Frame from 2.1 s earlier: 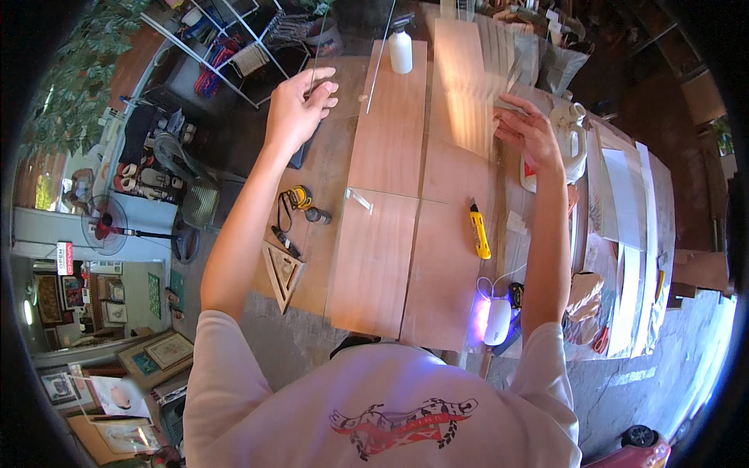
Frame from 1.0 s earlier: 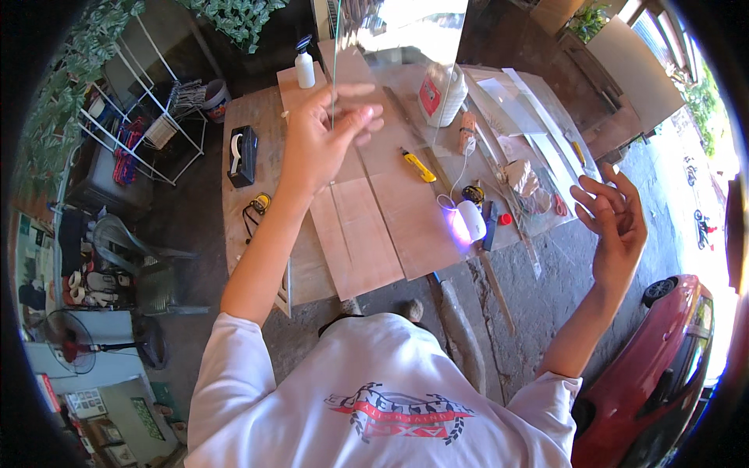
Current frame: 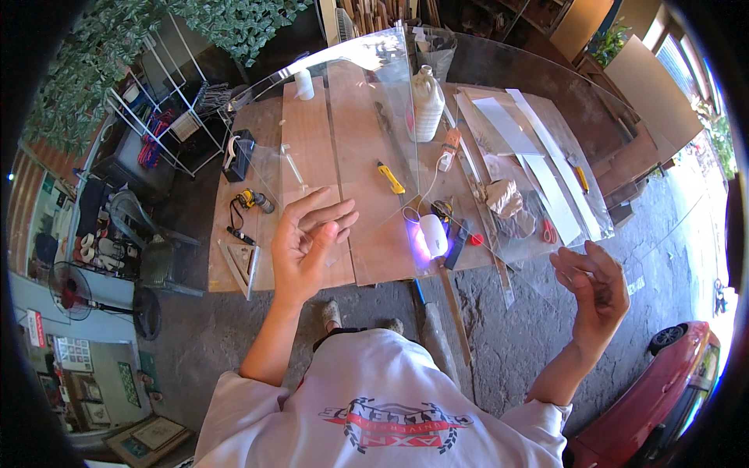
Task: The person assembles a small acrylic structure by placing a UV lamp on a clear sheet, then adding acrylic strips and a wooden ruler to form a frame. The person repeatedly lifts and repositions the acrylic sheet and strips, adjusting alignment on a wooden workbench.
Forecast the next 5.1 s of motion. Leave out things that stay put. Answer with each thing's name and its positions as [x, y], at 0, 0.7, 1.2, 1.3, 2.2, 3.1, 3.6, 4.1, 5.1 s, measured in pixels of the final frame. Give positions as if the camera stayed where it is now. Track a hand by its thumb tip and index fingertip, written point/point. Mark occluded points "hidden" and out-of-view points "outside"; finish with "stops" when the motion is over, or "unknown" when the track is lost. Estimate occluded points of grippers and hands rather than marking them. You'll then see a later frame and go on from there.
clear L-shaped acrylic panel: [427, 158] [440, 192] [451, 188] [448, 190] [426, 245] [422, 222] [430, 221] [399, 234] [343, 206]
left hand: [332, 223]/[326, 192] [317, 177]/[316, 143] [340, 204]/[339, 180] [358, 238]/[358, 218] [358, 294]/[353, 278] [354, 270]/[349, 250] [352, 266]/[360, 261] [352, 298]/[367, 296] [322, 266]/[324, 270]
right hand: [578, 271]/[586, 243] [624, 207]/[621, 162] [593, 147]/[585, 112] [562, 141]/[551, 108] [513, 166]/[498, 127] [541, 192]/[522, 117] [463, 136]/[462, 119] [412, 158]/[412, 153] [378, 171]/[381, 167]

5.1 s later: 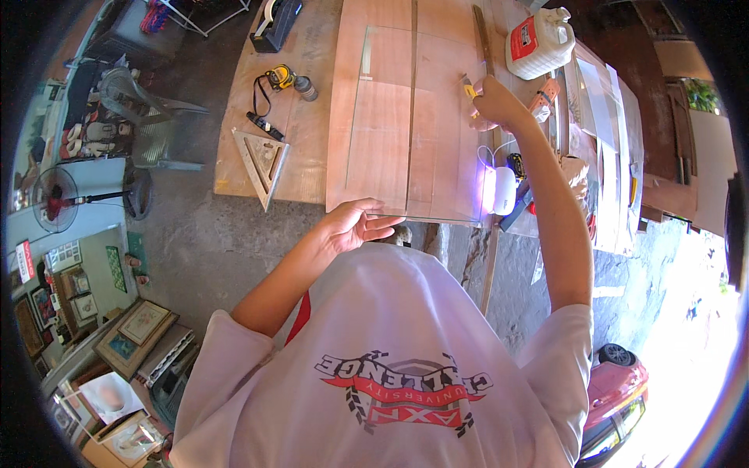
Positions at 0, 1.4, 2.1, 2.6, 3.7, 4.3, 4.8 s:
left hand: [381, 202]/[382, 205] [360, 213]/[366, 205] [355, 203]/[360, 193] [350, 203]/[354, 195] [350, 201]/[349, 190] [303, 181]/[302, 174] [328, 265]/[327, 262]
right hand: [477, 99]/[478, 93] [478, 149]/[480, 140] [472, 138]/[474, 129] [468, 139]/[471, 131] [457, 142]/[476, 138] [469, 214]/[471, 206] [432, 254]/[439, 243]

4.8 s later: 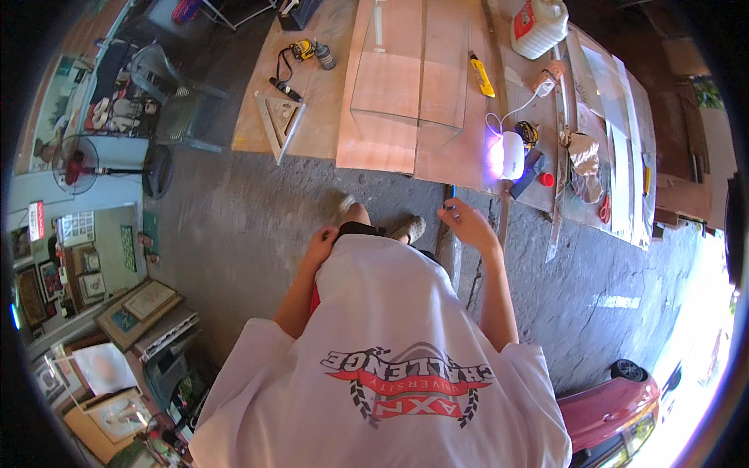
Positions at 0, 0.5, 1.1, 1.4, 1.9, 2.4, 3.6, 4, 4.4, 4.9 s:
left hand: [336, 232]/[335, 232] [312, 219]/[310, 221] [278, 246]/[278, 250] [273, 227]/[273, 229] [247, 181]/[248, 184] [244, 175]/[245, 177] [242, 182]/[243, 183] [235, 173]/[236, 176] stops
right hand: [440, 213]/[448, 206] [418, 247]/[419, 253] [390, 279]/[388, 291] [383, 228]/[384, 235] [330, 255]/[331, 262] [300, 266]/[299, 269] [291, 238]/[298, 243] [290, 232]/[298, 237] stops

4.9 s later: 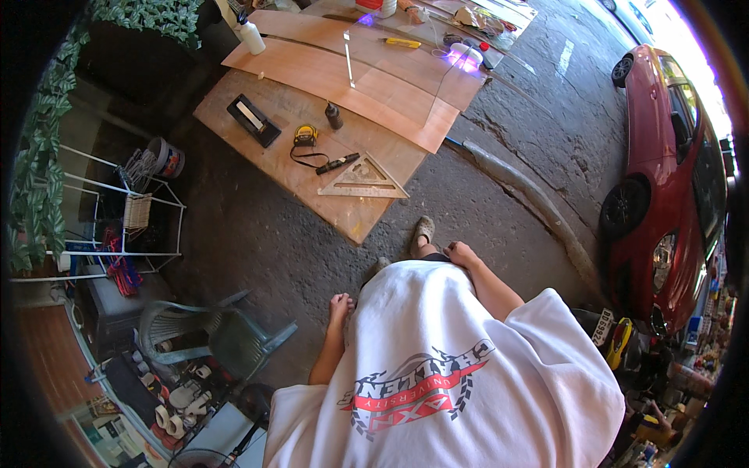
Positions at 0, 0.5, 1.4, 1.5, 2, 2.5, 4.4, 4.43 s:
left hand: [347, 291]/[349, 294] [354, 292]/[354, 295] [383, 270]/[383, 276] [386, 267]/[385, 273] [400, 264]/[399, 268] [415, 262]/[413, 263] [345, 52]/[331, 47] [347, 52]/[333, 47]
right hand: [443, 249]/[447, 250] [448, 250]/[452, 250] [480, 230]/[481, 235] [485, 227]/[486, 233] [494, 211]/[495, 216] [488, 203]/[490, 207] [481, 33]/[475, 37] [477, 31]/[471, 35]

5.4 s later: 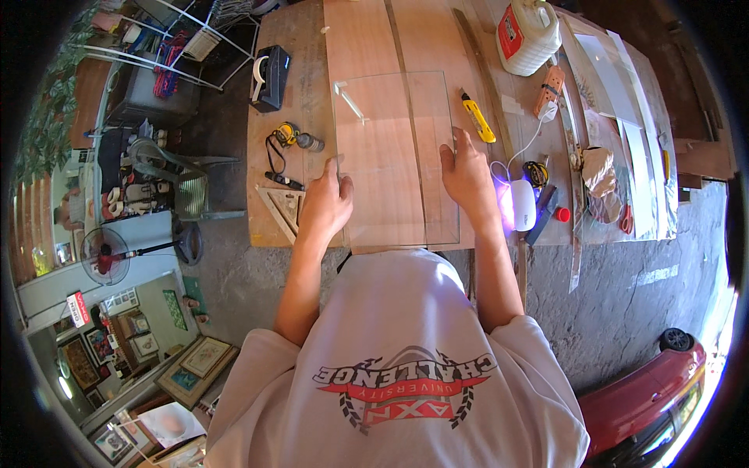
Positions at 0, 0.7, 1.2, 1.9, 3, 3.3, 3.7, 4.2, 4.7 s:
clear L-shaped acrylic panel: [396, 158] [397, 158] [399, 159] [400, 162] [445, 187] [490, 206] [514, 240] [513, 249] [505, 245]
clear acrylic corner piece with taped joint: [355, 143] [355, 143] [355, 143] [353, 147] [332, 152] [341, 153] [389, 152] [397, 156] [397, 160]
left hand: [347, 180]/[338, 161] [347, 180]/[340, 161] [349, 176]/[341, 161] [348, 166]/[341, 158] [311, 166]/[315, 156] [315, 168]/[322, 155] [356, 165]/[364, 154] [365, 166]/[373, 155] [368, 168]/[372, 165]
right hand: [444, 147]/[455, 133] [451, 146]/[458, 138] [449, 154]/[460, 140] [456, 168]/[461, 162] [521, 192]/[517, 180] [566, 216]/[562, 201] [594, 254]/[588, 238] [594, 271]/[589, 255] [587, 264]/[582, 247]

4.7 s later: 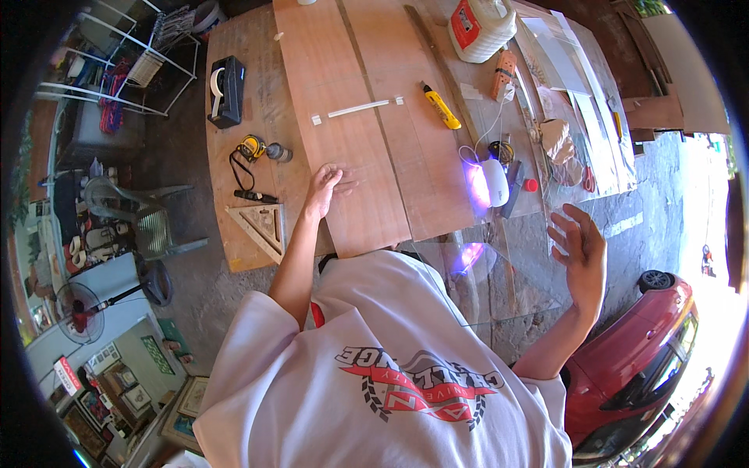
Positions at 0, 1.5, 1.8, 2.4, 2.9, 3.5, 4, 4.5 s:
clear L-shaped acrylic panel: [497, 220] [486, 177] [465, 151] [430, 131] [407, 136] [398, 142] [400, 151] [339, 175]
left hand: [340, 170]/[342, 167] [534, 162]/[510, 152] [486, 156]/[488, 155] [401, 144]/[419, 141] [341, 144]/[369, 139] [341, 170]/[356, 152] [350, 184]/[363, 160] [283, 233]/[290, 198]
right hand: [575, 222]/[565, 209] [496, 199]/[500, 175] [476, 195]/[489, 158] [517, 141]/[535, 111] [508, 120]/[496, 121] [499, 143]/[491, 143] [513, 160]/[503, 157] [473, 152]/[457, 149]

